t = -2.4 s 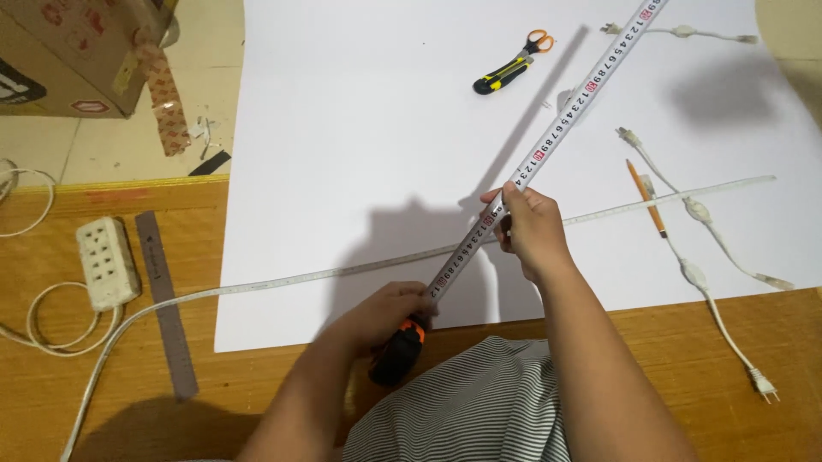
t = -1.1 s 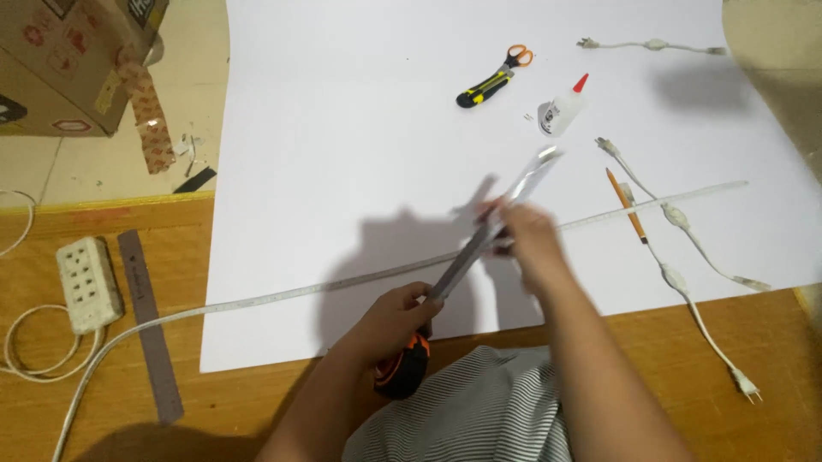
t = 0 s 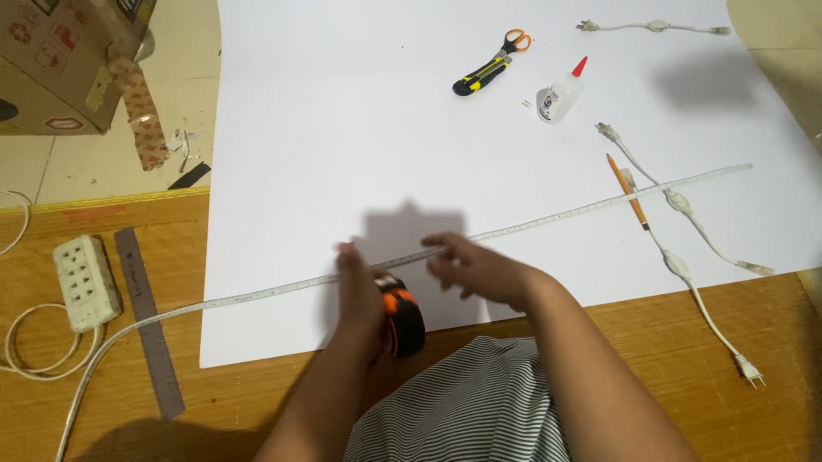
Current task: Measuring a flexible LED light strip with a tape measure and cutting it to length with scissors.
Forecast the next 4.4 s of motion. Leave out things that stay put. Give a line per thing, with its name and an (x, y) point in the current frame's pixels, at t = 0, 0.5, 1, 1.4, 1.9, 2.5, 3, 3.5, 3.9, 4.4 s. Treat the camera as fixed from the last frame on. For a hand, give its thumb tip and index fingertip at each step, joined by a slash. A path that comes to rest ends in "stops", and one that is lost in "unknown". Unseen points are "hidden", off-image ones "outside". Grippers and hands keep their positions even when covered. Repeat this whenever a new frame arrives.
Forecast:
orange and black tape measure: (398, 317) (524, 236) (592, 287) stops
white flexible LED strip: (392, 263) (392, 263) (391, 264) (366, 270) (385, 272) (421, 245) (412, 254) (349, 269) (408, 277) (422, 238)
orange-handled scissors: (511, 46) (511, 46) (511, 46) (511, 46) (511, 46) (511, 46) (511, 46) (511, 46) (511, 46) (529, 81)
left hand: (334, 243)/(352, 252) (412, 252)/(381, 215) (255, 283)/(260, 267) (300, 287)/(304, 270) (334, 294)/(340, 289) (325, 279)/(331, 274) (299, 285)/(308, 282) (297, 279)/(297, 276) (284, 305)/(286, 291) unknown
right hand: (423, 260)/(426, 243) (510, 242)/(536, 244) (608, 228)/(641, 221) (426, 265)/(417, 244) (440, 248)/(440, 246) (585, 209)/(619, 200) (625, 263)/(656, 256) (389, 263)/(405, 227) (532, 132)/(540, 109) (554, 114)/(547, 108)

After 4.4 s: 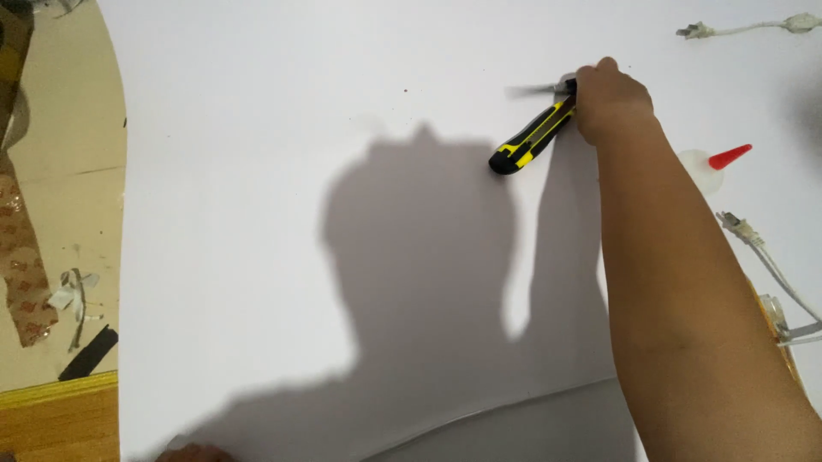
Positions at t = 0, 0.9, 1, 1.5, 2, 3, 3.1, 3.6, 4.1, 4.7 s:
white flexible LED strip: (419, 337) (446, 237) (430, 251) outside (448, 454) outside (488, 461) (482, 425) (485, 376) outside
orange-handled scissors: (565, 87) (574, 113) (566, 201) hidden hidden hidden hidden hidden outside outside
right hand: (590, 111)/(578, 102) (544, 140)/(558, 135) (533, 181)/(538, 174) unknown

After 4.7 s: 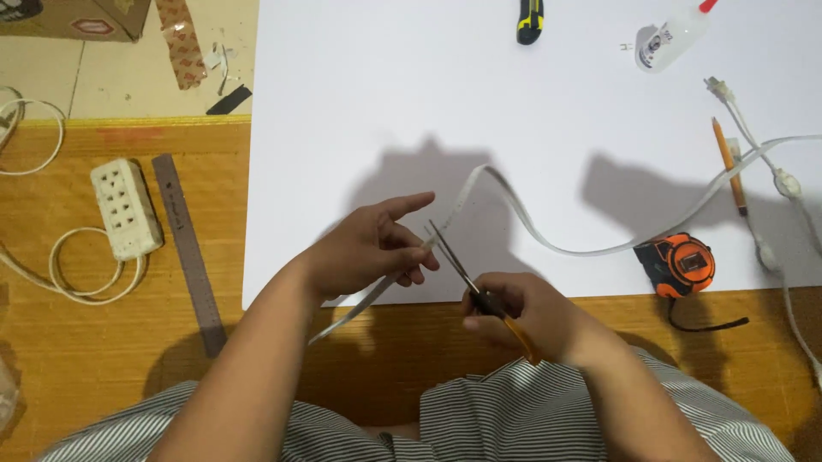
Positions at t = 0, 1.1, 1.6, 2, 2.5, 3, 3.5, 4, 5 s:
white flexible LED strip: (546, 244) (549, 253) (562, 258) (571, 261) (571, 264) (567, 263) (569, 266) (569, 266) (576, 275)
orange-handled scissors: (478, 295) (475, 301) (460, 300) (460, 303) (456, 304) stops
left hand: (419, 255)/(428, 199) (415, 270)/(444, 198) (402, 278)/(446, 215) (401, 284)/(447, 218) (399, 289)/(447, 220) (403, 288)/(447, 222) (407, 289)/(450, 222) (402, 284)/(446, 223) (401, 285)/(447, 228)
right hand: (467, 326)/(468, 320) (458, 322)/(460, 309) (450, 331)/(447, 314) (449, 335)/(446, 319) (449, 344)/(442, 327) (449, 340)/(446, 326) (446, 333)/(449, 329) stops

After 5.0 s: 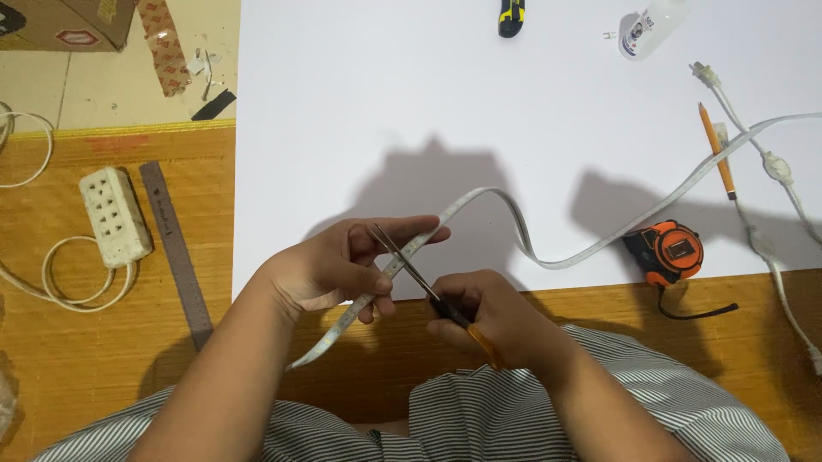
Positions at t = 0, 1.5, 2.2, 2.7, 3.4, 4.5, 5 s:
white flexible LED strip: (552, 264) (576, 254) (633, 230) (633, 230) (633, 230) (640, 235) hidden
white LED strip offcut: hidden hidden (416, 251) (313, 318) (390, 211) (201, 338) (152, 368)
orange-handled scissors: (439, 302) (448, 288) (456, 291) (451, 295) (519, 208) (560, 202) (560, 202)
left hand: (383, 283)/(429, 225) (405, 257)/(433, 222) (416, 263)/(430, 251) (408, 264)/(436, 230) (390, 218)/(401, 200) (228, 247)/(217, 229) (449, 233)/(379, 111)
right hand: (437, 329)/(431, 323) (445, 315)/(441, 309) (445, 328)/(450, 323) (440, 323)/(444, 320) (504, 227)/(535, 221) (460, 239)/(467, 236) (490, 172)/(462, 157)

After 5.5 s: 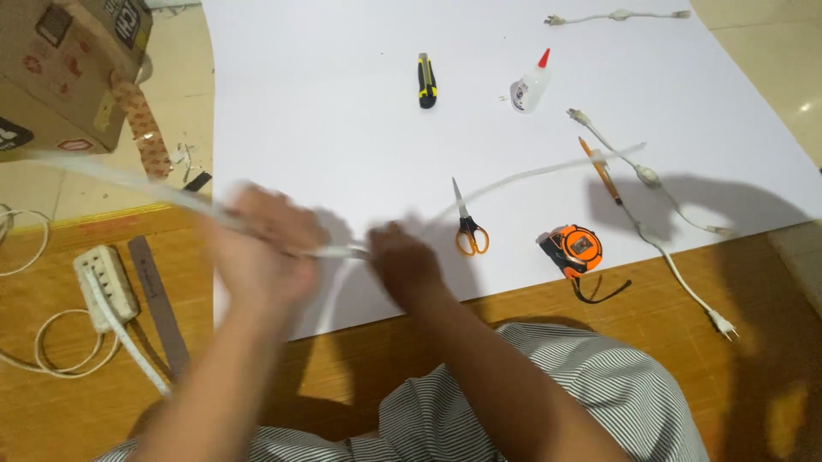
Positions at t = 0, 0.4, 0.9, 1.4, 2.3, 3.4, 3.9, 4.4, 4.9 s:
white flexible LED strip: (353, 252) (283, 241) (321, 264) (238, 323) (299, 279) (367, 237) (325, 310) (135, 424) (224, 277)
small metal connector pin: (503, 98) (503, 98) (503, 98) (503, 98) (503, 98) (478, 147) (472, 169) (423, 246) (404, 235)
left hand: (240, 174)/(245, 231) (36, 248)/(68, 237) (216, 194)/(236, 202) (35, 270)/outside (248, 232)/(249, 237) (352, 199)/(350, 210) (363, 229)/(364, 239) (385, 262)/(400, 255) (394, 248)/(407, 257)
right hand: (376, 254)/(384, 244) (519, 158)/(523, 152) (510, 166)/(508, 143) (387, 240)/(398, 208) (647, 192)/(648, 195) (480, 166)/(486, 150) (476, 185)/(477, 180) (444, 237)/(440, 226) (427, 233)/(426, 227)

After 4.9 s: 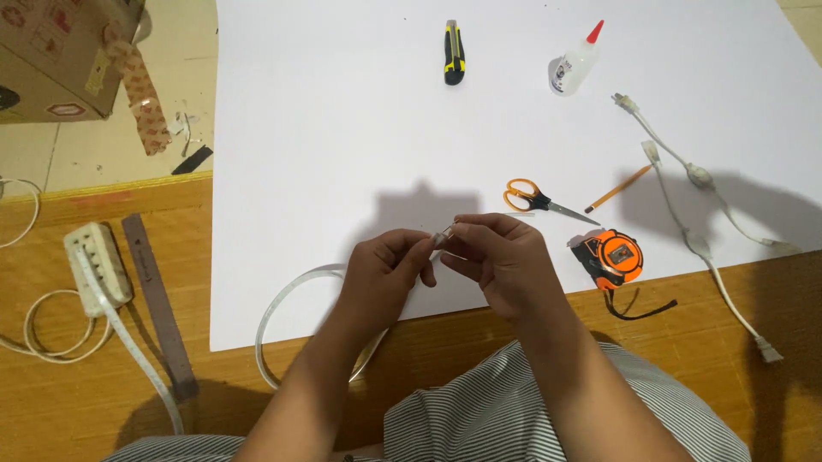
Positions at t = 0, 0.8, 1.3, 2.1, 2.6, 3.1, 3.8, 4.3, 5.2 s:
right hand: (464, 225)/(462, 218) (458, 236)/(454, 224) (459, 235)/(455, 223) (457, 233)/(456, 223) (458, 235)/(458, 224) (457, 234)/(455, 223) (452, 242)/(451, 228) (456, 242)/(457, 232) (448, 246)/(447, 238)

